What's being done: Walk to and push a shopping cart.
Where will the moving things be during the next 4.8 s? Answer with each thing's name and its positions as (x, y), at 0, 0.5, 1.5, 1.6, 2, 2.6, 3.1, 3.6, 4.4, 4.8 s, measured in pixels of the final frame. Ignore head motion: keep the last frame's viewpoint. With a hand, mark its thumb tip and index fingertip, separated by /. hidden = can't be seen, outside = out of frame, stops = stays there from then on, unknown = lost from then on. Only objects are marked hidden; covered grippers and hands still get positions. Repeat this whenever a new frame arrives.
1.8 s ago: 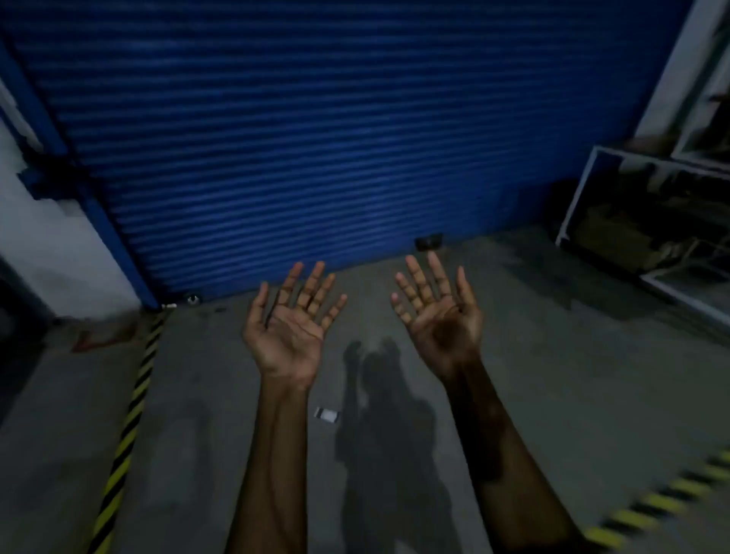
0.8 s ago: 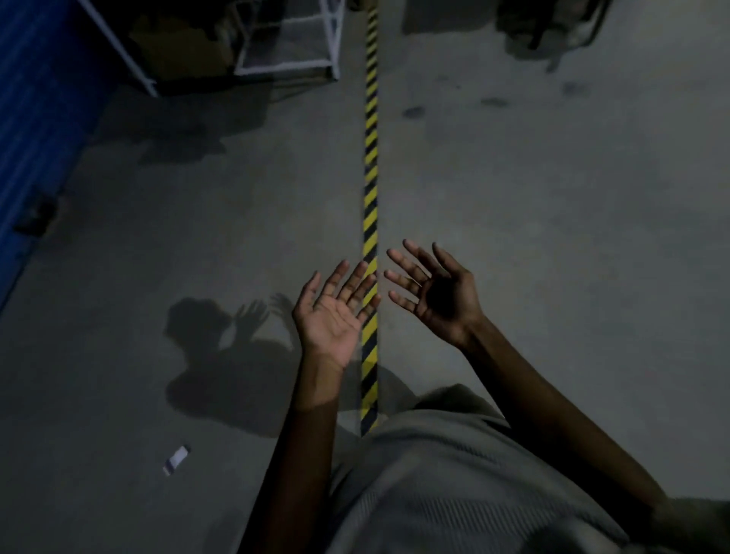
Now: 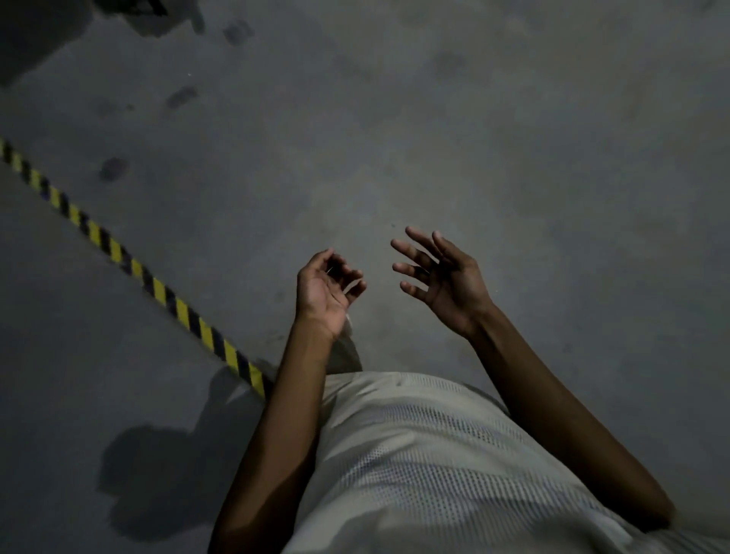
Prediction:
left hand: (334, 255)/(340, 265) (334, 15)/(339, 11) outside outside outside outside outside outside outside outside
right hand: (432, 237)/(406, 235) (451, 7)/(430, 12) outside outside outside outside outside outside outside outside

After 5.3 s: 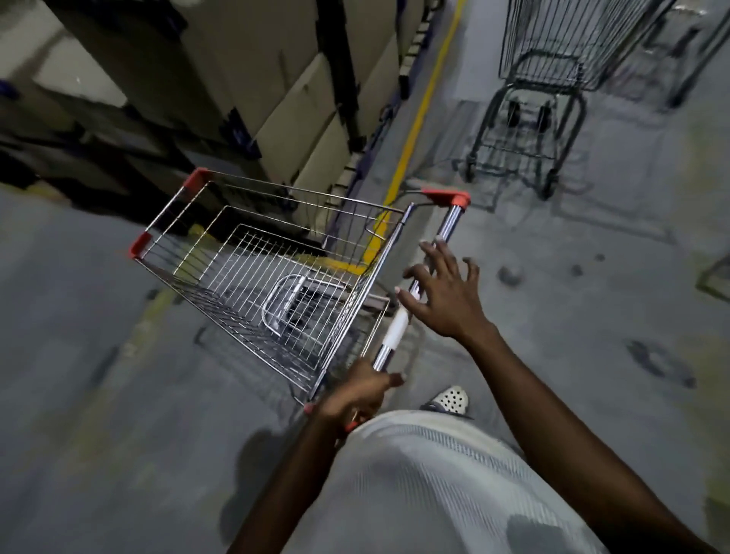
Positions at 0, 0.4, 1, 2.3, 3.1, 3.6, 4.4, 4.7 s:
wire shopping cart with two red front corners: (294, 274) (266, 335) (242, 365) (259, 507) outside outside hidden hidden
left hand: (403, 378)/(386, 382) (327, 451)/(310, 441) (275, 509)/(248, 500) outside outside outside outside unknown
right hand: (400, 290)/(411, 282) (374, 340)/(394, 352) (344, 415)/(372, 430) (380, 499)/(404, 485) outside outside outside unknown

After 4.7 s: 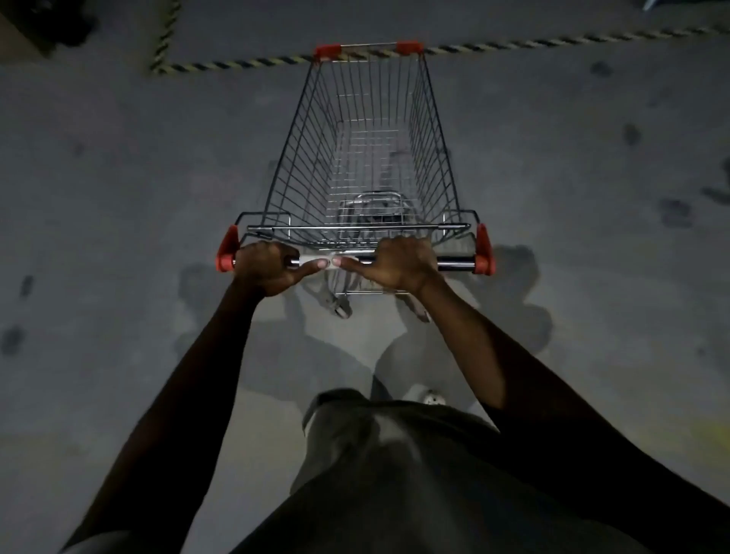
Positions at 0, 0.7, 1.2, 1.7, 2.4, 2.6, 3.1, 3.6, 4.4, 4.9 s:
wire shopping cart with two red front corners: (367, 160) (233, 41) outside outside outside outside outside outside outside outside
left hand: (322, 262)/(282, 272) (229, 128)/(203, 156) (181, 66)/(157, 100) (121, 12)/(108, 34) outside outside outside outside outside outside
right hand: (337, 266)/(387, 276) (232, 122)/(268, 135) (181, 52)/(224, 54) outside/(169, 6) outside outside outside outside outside outside

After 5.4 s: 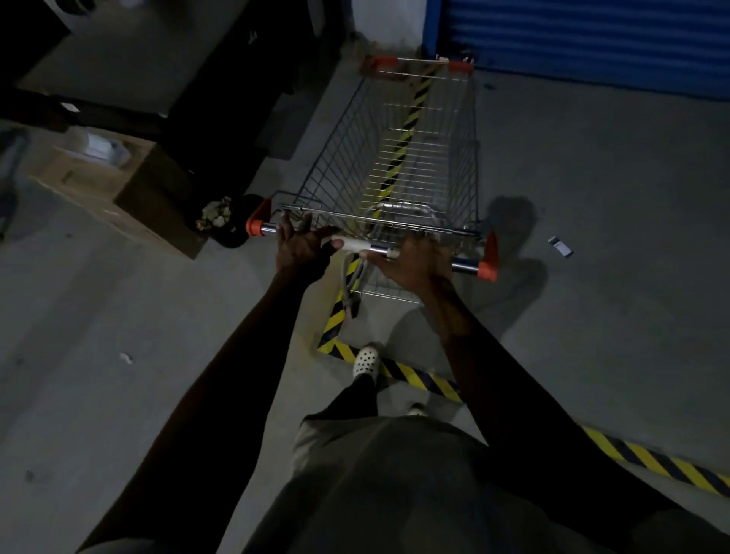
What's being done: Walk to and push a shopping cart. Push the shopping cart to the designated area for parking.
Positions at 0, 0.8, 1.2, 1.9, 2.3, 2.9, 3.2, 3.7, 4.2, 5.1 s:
wire shopping cart with two red front corners: (399, 160) (409, 105) (416, 95) (414, 101) (416, 110) (443, 144) (439, 161) (427, 188) (416, 216) (416, 216)
left hand: (340, 239)/(333, 231) (329, 145)/(331, 152) (336, 130)/(337, 132) (341, 148)/(342, 137) (346, 163)/(347, 152) (360, 204)/(357, 195) (351, 227)/(349, 214) (335, 256)/(338, 245) (353, 313)/(329, 267) (377, 515)/(379, 517)
right hand: (362, 254)/(402, 263) (350, 150)/(379, 182) (365, 140)/(390, 158) (374, 153)/(408, 165) (388, 172)/(418, 181) (410, 226)/(442, 228) (400, 252)/(438, 260) (399, 289)/(436, 303) (403, 373)/(431, 337) (414, 551)/(441, 532)

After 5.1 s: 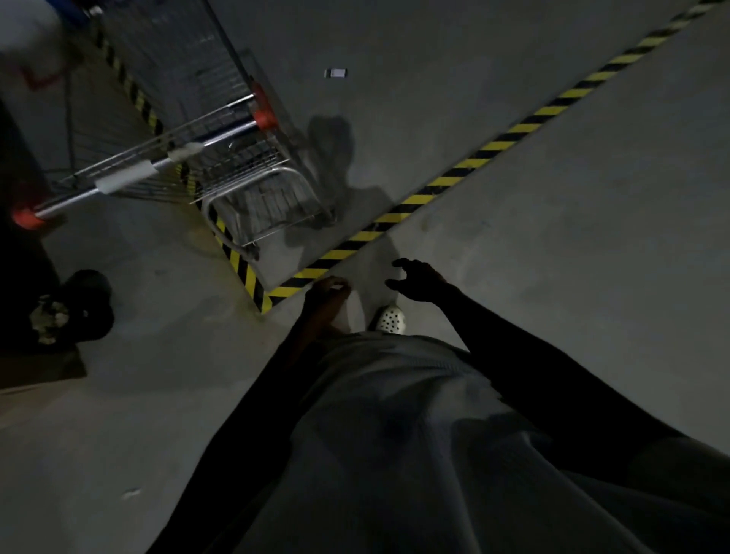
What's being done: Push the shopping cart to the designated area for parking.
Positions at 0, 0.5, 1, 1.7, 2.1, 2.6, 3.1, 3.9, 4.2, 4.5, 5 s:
left hand: (350, 290)/(351, 289) (397, 388)/(390, 382) (565, 473)/(558, 464) outside outside outside outside unknown

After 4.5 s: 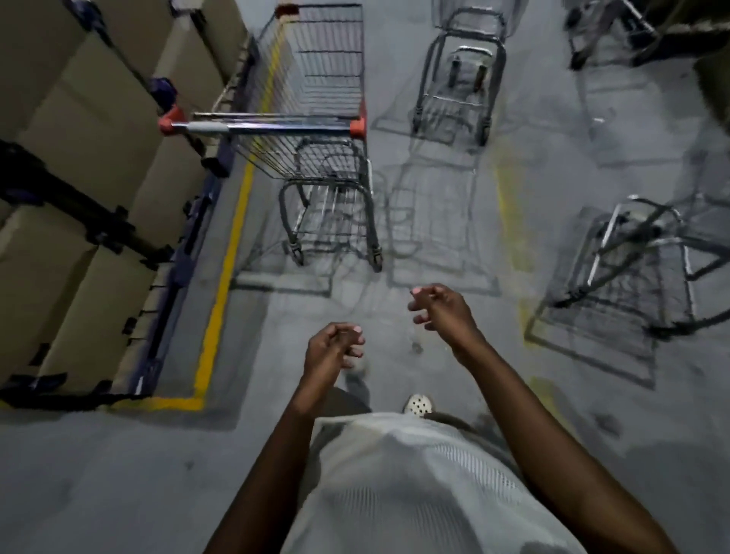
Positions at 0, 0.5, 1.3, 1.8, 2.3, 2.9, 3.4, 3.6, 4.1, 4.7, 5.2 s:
wire shopping cart with one red front corner: (306, 109) (306, 109) (332, 91) (344, 57) (378, 41) (387, 52) (403, 75) (417, 84) (449, 110) (479, 155) (490, 198)
left hand: (357, 332)/(357, 331) (283, 180)/(282, 179) (286, 73)/(271, 94) (314, 19)/(280, 28) outside/(294, 7) outside/(323, 29) (386, 22)/(370, 60) (397, 36)/(384, 80) (384, 73)/(373, 114) (354, 113)/(354, 131) (337, 133)/(343, 141)
right hand: (413, 290)/(411, 297) (332, 152)/(332, 154) (306, 73)/(347, 97) (326, 20)/(357, 49) outside/(363, 21) outside/(388, 32) (412, 21)/(424, 56) (416, 34)/(423, 69) (418, 84)/(413, 114) (391, 129)/(383, 160) (363, 166)/(351, 187)

